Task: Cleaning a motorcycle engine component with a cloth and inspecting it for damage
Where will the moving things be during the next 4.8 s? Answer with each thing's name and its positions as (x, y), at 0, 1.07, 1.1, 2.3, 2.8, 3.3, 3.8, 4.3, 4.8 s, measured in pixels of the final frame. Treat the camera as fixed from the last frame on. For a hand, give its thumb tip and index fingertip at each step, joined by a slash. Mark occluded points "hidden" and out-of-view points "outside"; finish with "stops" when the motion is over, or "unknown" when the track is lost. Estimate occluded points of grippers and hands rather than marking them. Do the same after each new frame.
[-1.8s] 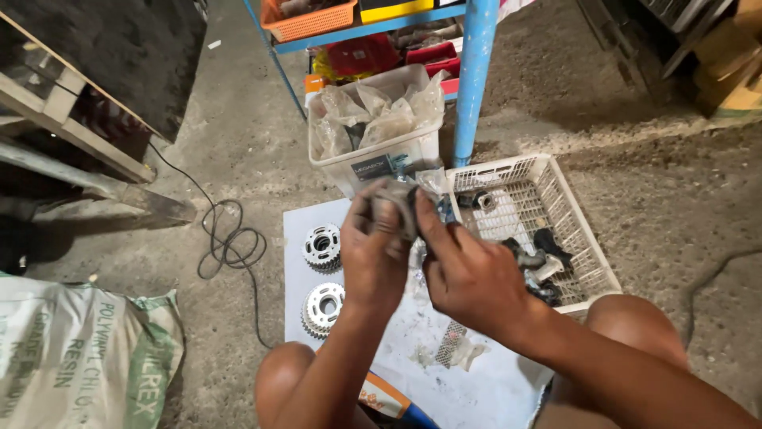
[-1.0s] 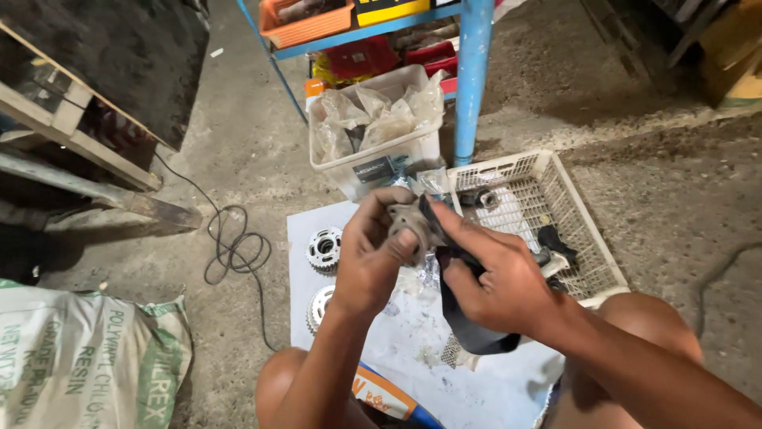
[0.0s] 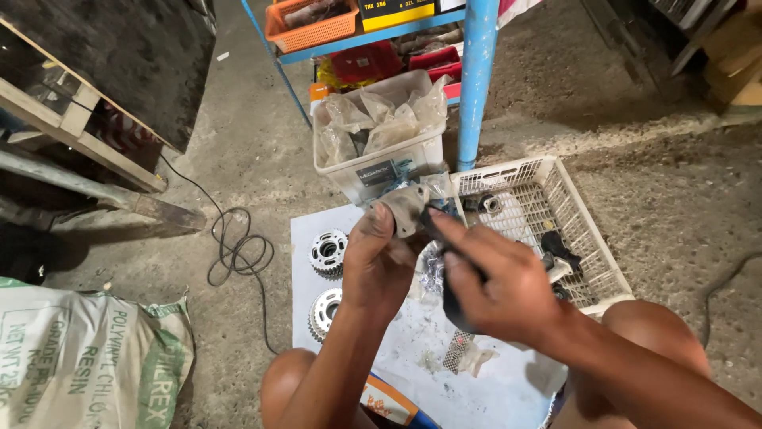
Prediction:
grey metal intake manifold: (406, 210) (446, 242) (444, 242) (447, 235) (420, 222) (453, 247) (392, 217) (383, 202) (405, 208)
black cloth: (455, 280) (477, 283) (474, 283) (489, 281) (488, 261) (480, 264) (441, 244) (447, 240) (446, 226)
left hand: (376, 201)/(403, 215) (422, 227)/(450, 224) (423, 226)/(450, 224) (416, 217)/(443, 239) (403, 213)/(425, 201) (437, 241)/(448, 222) (367, 205)/(392, 228) (359, 194)/(378, 198) (390, 202)/(419, 210)
right hand: (454, 254)/(433, 220) (478, 221)/(457, 216) (480, 219)/(457, 214) (520, 221)/(501, 197) (495, 201)/(496, 183) (496, 192)/(482, 233) (476, 195)/(462, 221) (489, 201)/(480, 228) (437, 249)/(428, 238)

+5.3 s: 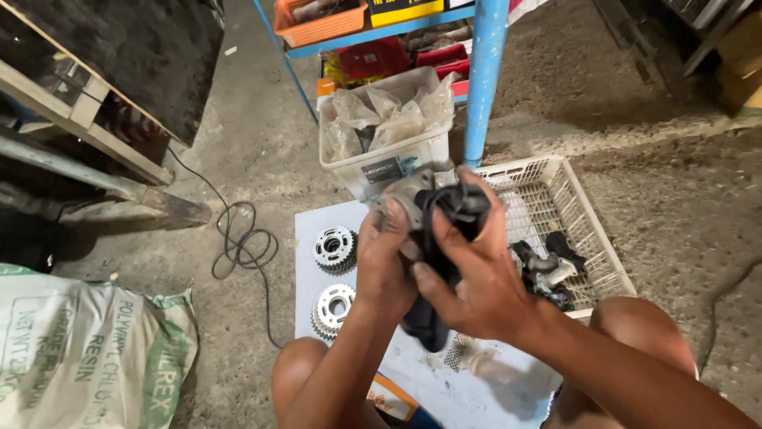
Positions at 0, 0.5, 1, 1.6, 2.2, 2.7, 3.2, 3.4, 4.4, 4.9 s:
grey metal intake manifold: (407, 197) (415, 207) (396, 208) (410, 216) (398, 228) (398, 229) (391, 224) stops
black cloth: (443, 244) (433, 255) (443, 274) (446, 245) (433, 235) (420, 247) (419, 240) (425, 241) (410, 251) (419, 281)
left hand: (394, 204)/(423, 179) (387, 207)/(416, 233) (371, 218)/(404, 180) (377, 214)/(424, 195) (361, 192)/(403, 208) (367, 201)/(407, 219) (365, 203)/(388, 208) (368, 201)/(398, 207) (359, 201)/(373, 207) (344, 202)/(403, 202)
right hand: (423, 269)/(427, 205) (420, 286)/(406, 242) (444, 273)/(439, 258) (432, 268)/(425, 227) (423, 271)/(413, 233) (409, 271)/(406, 233) (398, 281)/(405, 240) (403, 284)/(411, 244) (397, 293)/(397, 255) (423, 293)/(425, 260)

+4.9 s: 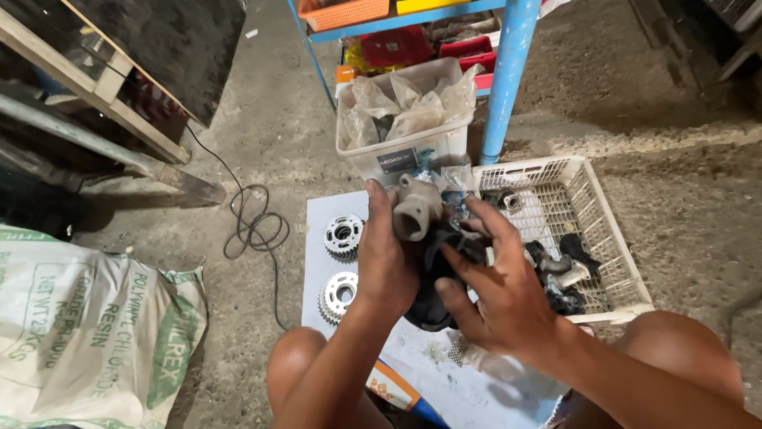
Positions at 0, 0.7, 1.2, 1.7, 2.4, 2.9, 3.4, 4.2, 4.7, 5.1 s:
grey metal intake manifold: (414, 209) (438, 220) (447, 227) (457, 226) (476, 232) (473, 219) (466, 221) (503, 216) (486, 227) (462, 231)
black cloth: (438, 272) (469, 245) (482, 251) (477, 245) (505, 283) (500, 286) (504, 218) (531, 286) (506, 298) (499, 221)
left hand: (368, 186)/(428, 191) (414, 213)/(431, 189) (465, 261)/(429, 217) (467, 268)/(480, 225) (492, 293)/(499, 249) (478, 253)/(486, 236) (456, 228)/(477, 239) (373, 190)/(448, 185) (421, 208)/(426, 184) (445, 214)/(473, 226)
right hand: (442, 283)/(446, 251) (449, 273)/(451, 220) (454, 271)/(458, 215) (483, 251)/(465, 207) (507, 240)/(476, 214) (512, 208)/(473, 220) (473, 263)/(484, 205) (538, 198)/(501, 222) (518, 210)/(489, 231) (461, 266)/(487, 206)

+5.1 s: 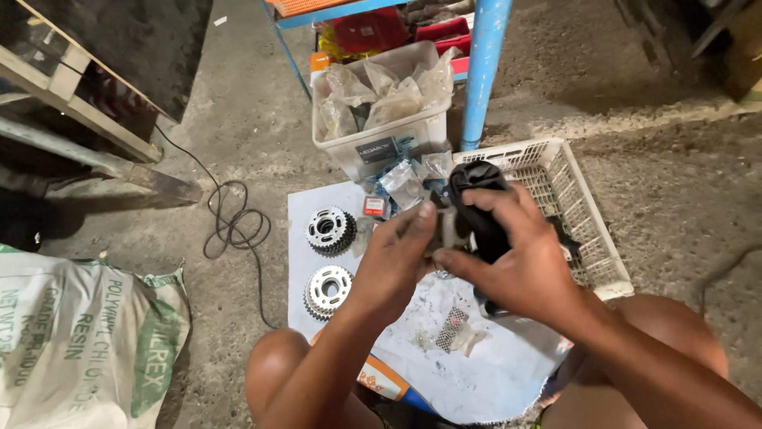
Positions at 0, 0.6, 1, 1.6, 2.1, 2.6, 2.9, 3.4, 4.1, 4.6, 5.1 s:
grey metal intake manifold: (444, 226) (419, 211) (427, 212) (456, 204) (426, 221) (388, 205) (400, 208) (429, 205) (407, 249) stops
black cloth: (481, 214) (464, 278) (451, 263) (495, 308) (455, 296) (523, 314) (497, 287) (482, 309) (454, 335) (451, 337) (449, 326)
left hand: (425, 210)/(455, 220) (400, 205)/(439, 186) (429, 214)/(444, 182) (436, 224)/(445, 184) (437, 221)/(440, 191) (362, 198)/(395, 164) (383, 207)/(404, 169) (445, 207)/(441, 197) (466, 264)/(468, 261) (456, 295)/(447, 287) (454, 277)/(449, 265)
right hand: (444, 262)/(469, 199) (449, 270)/(434, 236) (429, 290)/(422, 267) (462, 272)/(456, 254) (451, 301)/(426, 272) (518, 269)/(475, 239) (492, 262)/(466, 234) (480, 270)/(472, 258) (465, 318)/(473, 314) (438, 331)/(455, 331) (447, 326)/(456, 321)

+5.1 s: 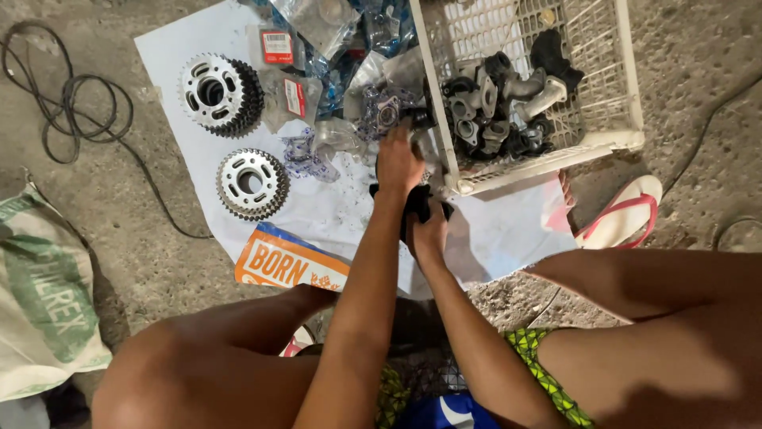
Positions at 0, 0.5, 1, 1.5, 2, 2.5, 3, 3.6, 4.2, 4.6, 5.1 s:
black cloth: (417, 209) (417, 213) (408, 205) (404, 163) (408, 181) (411, 203) (414, 192) (414, 192) (407, 187) (408, 188) (467, 219)
black intake pipe with metal flange: (417, 117) (417, 117) (417, 117) (417, 117) hidden hidden hidden (399, 126) (391, 121) (389, 127) (350, 165)
part in purple-printed plastic bag: (383, 111) (380, 102) (317, 102) (294, 92) stops
left hand: (416, 146)/(408, 128) (412, 135)/(402, 124) (379, 112)/(361, 85) (373, 85)/(363, 89) (412, 99)/(384, 74) (404, 129)/(388, 94) (392, 110)/(392, 115) (397, 126)/(394, 131) (389, 127)/(379, 122) (385, 124)/(382, 144) (357, 111)/(350, 107)
right hand: (413, 212)/(424, 199) (412, 221)/(423, 208) (416, 219)/(428, 201) (415, 131)/(435, 90) (409, 142)/(432, 131) (405, 173)/(421, 149) (421, 122)/(440, 82) (424, 149)/(437, 141) (423, 166)/(441, 154) (426, 187)/(437, 185) (490, 168)/(499, 189)

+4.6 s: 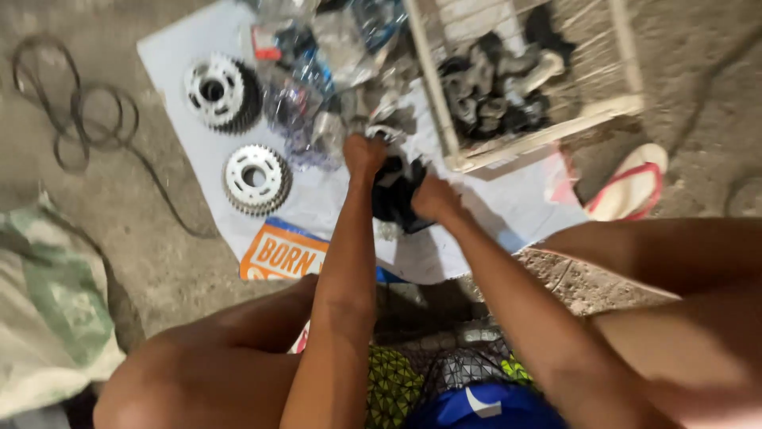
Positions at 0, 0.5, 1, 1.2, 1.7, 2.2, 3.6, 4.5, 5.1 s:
black cloth: (400, 194) (454, 222) hidden hidden hidden hidden outside outside outside
black intake pipe with metal flange: (381, 137) (348, 154) (352, 371) hidden hidden hidden hidden hidden hidden
left hand: (377, 134)/(374, 152) (351, 122)/(343, 119) unknown
right hand: (417, 193)/(428, 192) (474, 174)/(484, 193) unknown

